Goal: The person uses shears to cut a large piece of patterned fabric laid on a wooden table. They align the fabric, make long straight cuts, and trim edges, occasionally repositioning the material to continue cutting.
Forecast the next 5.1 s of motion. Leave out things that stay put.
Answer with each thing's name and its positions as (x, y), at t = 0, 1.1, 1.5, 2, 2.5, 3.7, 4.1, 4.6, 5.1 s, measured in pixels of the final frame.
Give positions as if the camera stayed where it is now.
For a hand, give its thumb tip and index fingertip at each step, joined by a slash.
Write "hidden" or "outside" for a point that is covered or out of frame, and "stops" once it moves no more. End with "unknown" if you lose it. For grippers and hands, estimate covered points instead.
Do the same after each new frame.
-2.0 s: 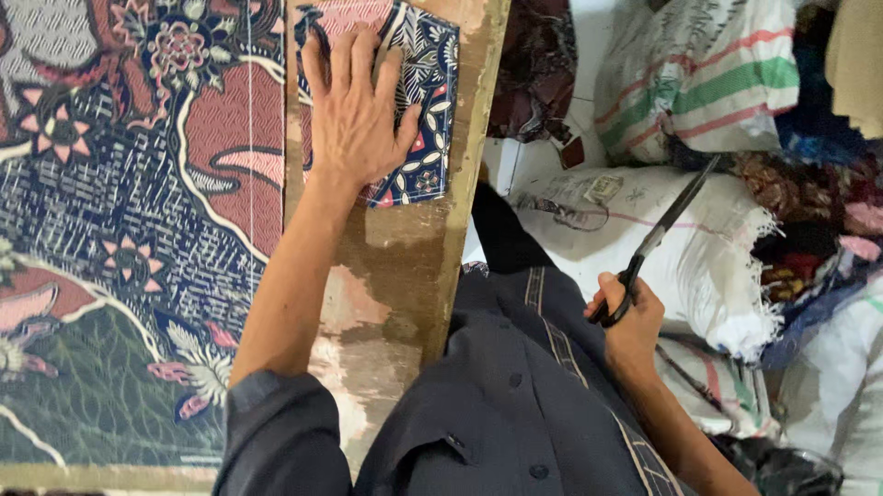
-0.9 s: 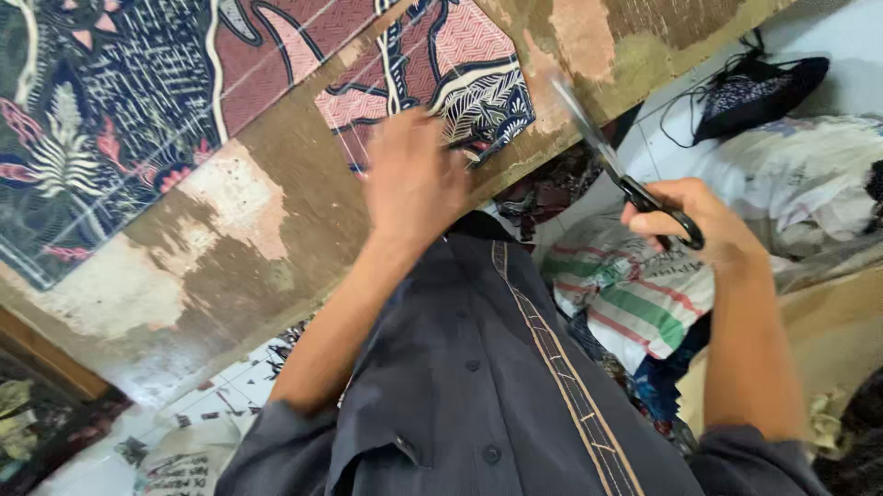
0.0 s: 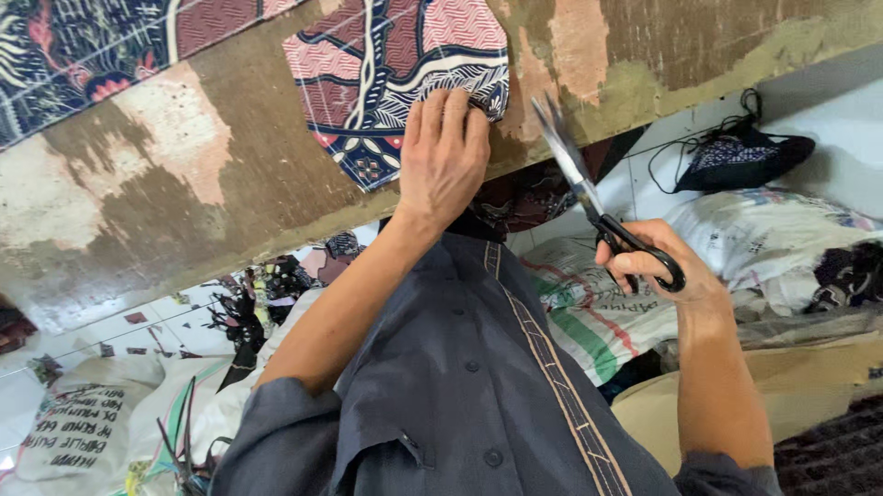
black-handled shears: (590, 204) (532, 229) (529, 216) (522, 218) (526, 220) (505, 196) (485, 180) (473, 163) (460, 149)
small pocket-shaped batik piece: (393, 76) (353, 140) (367, 144) (363, 145) (359, 138) (342, 131) (333, 125) stops
left hand: (482, 131)/(474, 114) (344, 228)/(353, 211) (374, 143)/(343, 89) (390, 131)/(350, 78) (389, 133)/(350, 71) (388, 132)/(346, 62) (395, 122)/(345, 55) (396, 125)/(342, 60) (393, 126)/(336, 62)
right hand: (619, 261)/(606, 261) (556, 280)/(551, 271) (540, 272)/(548, 265) (529, 273)/(540, 265) (540, 270)/(549, 269) (516, 246)/(530, 248) (491, 234)/(505, 232) (481, 223)/(499, 221) (471, 214)/(489, 213)

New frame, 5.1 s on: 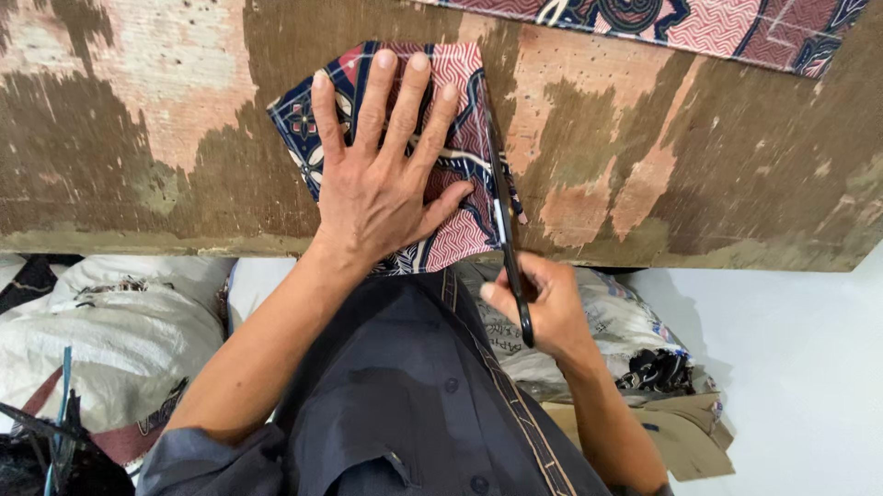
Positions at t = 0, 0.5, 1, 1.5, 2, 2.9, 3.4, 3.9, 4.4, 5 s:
black-handled shears: (501, 223) (499, 209) (502, 204) (538, 259) (558, 316) (402, 334) (385, 337) (386, 347) (371, 341) (367, 344)
small pocket-shaped batik piece: (397, 152) (401, 156) (398, 150) (402, 161) (385, 141) (321, 158) (324, 167) stops
left hand: (465, 185)/(448, 93) (471, 185)/(445, 89) (453, 175)/(449, 80) (455, 185)/(457, 96) (378, 275)/(402, 256) (280, 266)/(297, 272) (272, 264)/(290, 257) (267, 268)/(284, 266) (310, 279)/(317, 256) (319, 280)/(323, 260)
right hand: (489, 295)/(505, 299) (487, 278)/(503, 283) (485, 260)/(492, 263) (490, 273)/(510, 288) (523, 361)/(526, 344) (429, 395)/(432, 378) (398, 392)/(406, 381) (395, 409)/(406, 395) (381, 387)/(394, 388) (375, 390)/(391, 394)

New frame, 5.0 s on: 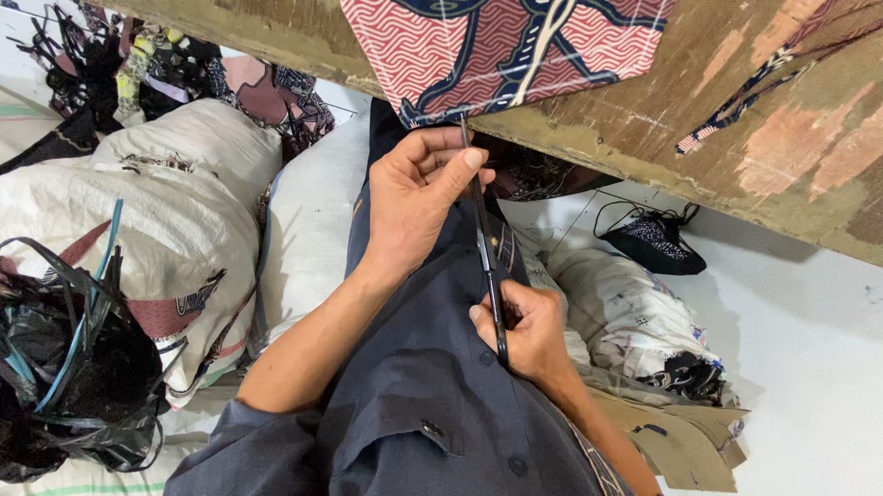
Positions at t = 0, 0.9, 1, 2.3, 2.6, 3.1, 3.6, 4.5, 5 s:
black-handled shears: (486, 254) outside outside outside outside outside outside outside outside
small pocket-shaped batik piece: (497, 34) outside outside outside outside outside hidden hidden hidden
thin fabric trimmings: (766, 77) (766, 77) (766, 77) (766, 77) (811, 45) (394, 16) outside hidden hidden
left hand: (471, 157)/(470, 139) (401, 97)/(401, 127) (376, 74)/(362, 83) (838, 49)/outside outside (348, 79)/(405, 39) outside unknown
right hand: (476, 309)/(491, 318) (878, 190)/outside outside outside outside outside outside outside unknown

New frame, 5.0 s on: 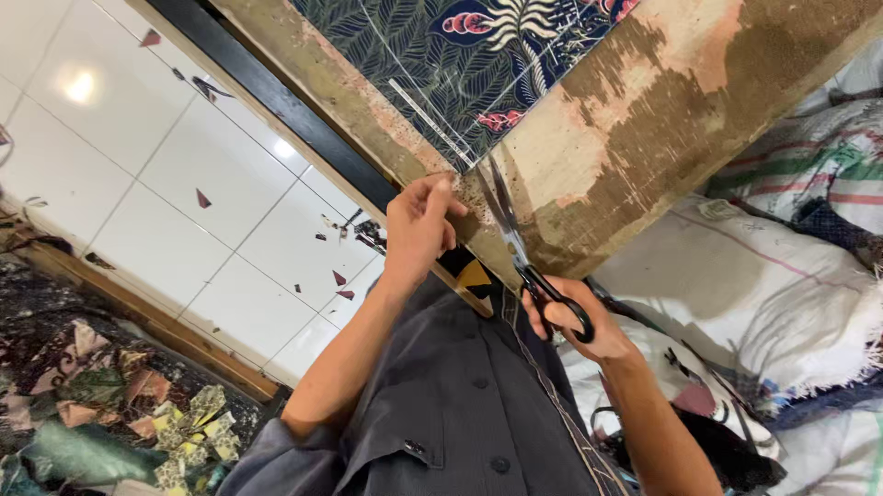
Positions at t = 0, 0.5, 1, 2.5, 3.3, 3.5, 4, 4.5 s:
black-handled shears: (517, 251) (531, 249) (532, 242) (532, 245) (514, 225) (514, 224) (504, 208) (501, 207)
large batik fabric panel: (476, 55) (479, 78) (486, 84) (508, 69) (513, 56) (513, 54) (522, 44) outside
left hand: (439, 179)/(451, 194) (453, 156)/(453, 182) (458, 160)/(459, 185) (452, 162)/(456, 179) (450, 163)/(457, 181) (450, 164)/(456, 183) (450, 166)/(457, 183) (408, 120)/(343, 50)
right hand: (550, 310)/(524, 308) (558, 304)/(552, 296) (550, 282)/(557, 276) (548, 274)/(561, 273) (522, 261)/(534, 258) (521, 259)/(535, 261) (511, 245)/(522, 246) (505, 246)/(520, 245)

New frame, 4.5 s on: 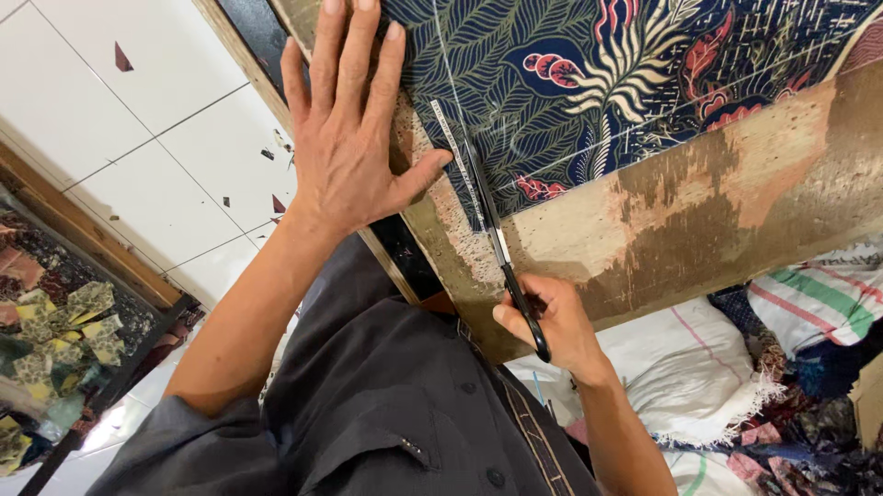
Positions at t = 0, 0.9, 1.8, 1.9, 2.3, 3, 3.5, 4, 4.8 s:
black-handled shears: (499, 248) (487, 224) (470, 185) (469, 185) (458, 169) (442, 137) (434, 111) (431, 85) (429, 56)
left hand: (444, 150)/(391, 28) (446, 137)/(383, 8) (430, 112)/outside (435, 96)/outside outside outside outside outside outside
right hand: (497, 312)/(511, 313) (484, 291)/(496, 297) (455, 255)/(470, 263) (459, 252)/(469, 264) (439, 247)/(455, 254) (419, 210)/(431, 224) (408, 187)/(419, 202) (396, 168)/(411, 184) (396, 141)/(405, 158)

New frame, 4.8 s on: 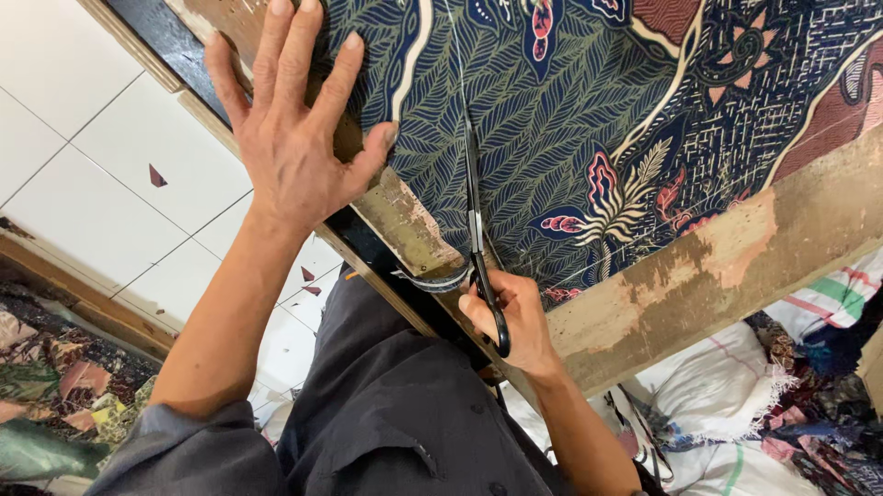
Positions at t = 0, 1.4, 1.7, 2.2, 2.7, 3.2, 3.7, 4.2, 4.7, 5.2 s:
black-handled shears: (476, 234) (488, 170) (496, 172) (495, 140) (495, 102) (490, 62) (539, 153) (748, 294) (721, 299) (721, 299)
dark green batik offcut: hidden (410, 106) (410, 106) (410, 106) (410, 106) (410, 106) (372, 167) (436, 432) outside hidden
left hand: (384, 126)/(355, 47) (382, 123)/(355, 41) (386, 123)/(358, 44) (386, 126)/(355, 44) (383, 127)/(350, 45) (378, 130)/(329, 34) (343, 140)/(327, 127) (415, 453)/(425, 455) (556, 469)/(572, 440) (546, 347)/(557, 322)
right hand: (465, 301)/(470, 307) (474, 245)/(489, 251) (490, 239)/(501, 250) (489, 213)/(500, 224) (487, 182)/(497, 191) (480, 165)/(497, 180) (523, 277)/(539, 277) (641, 406)/(691, 383) outside unknown

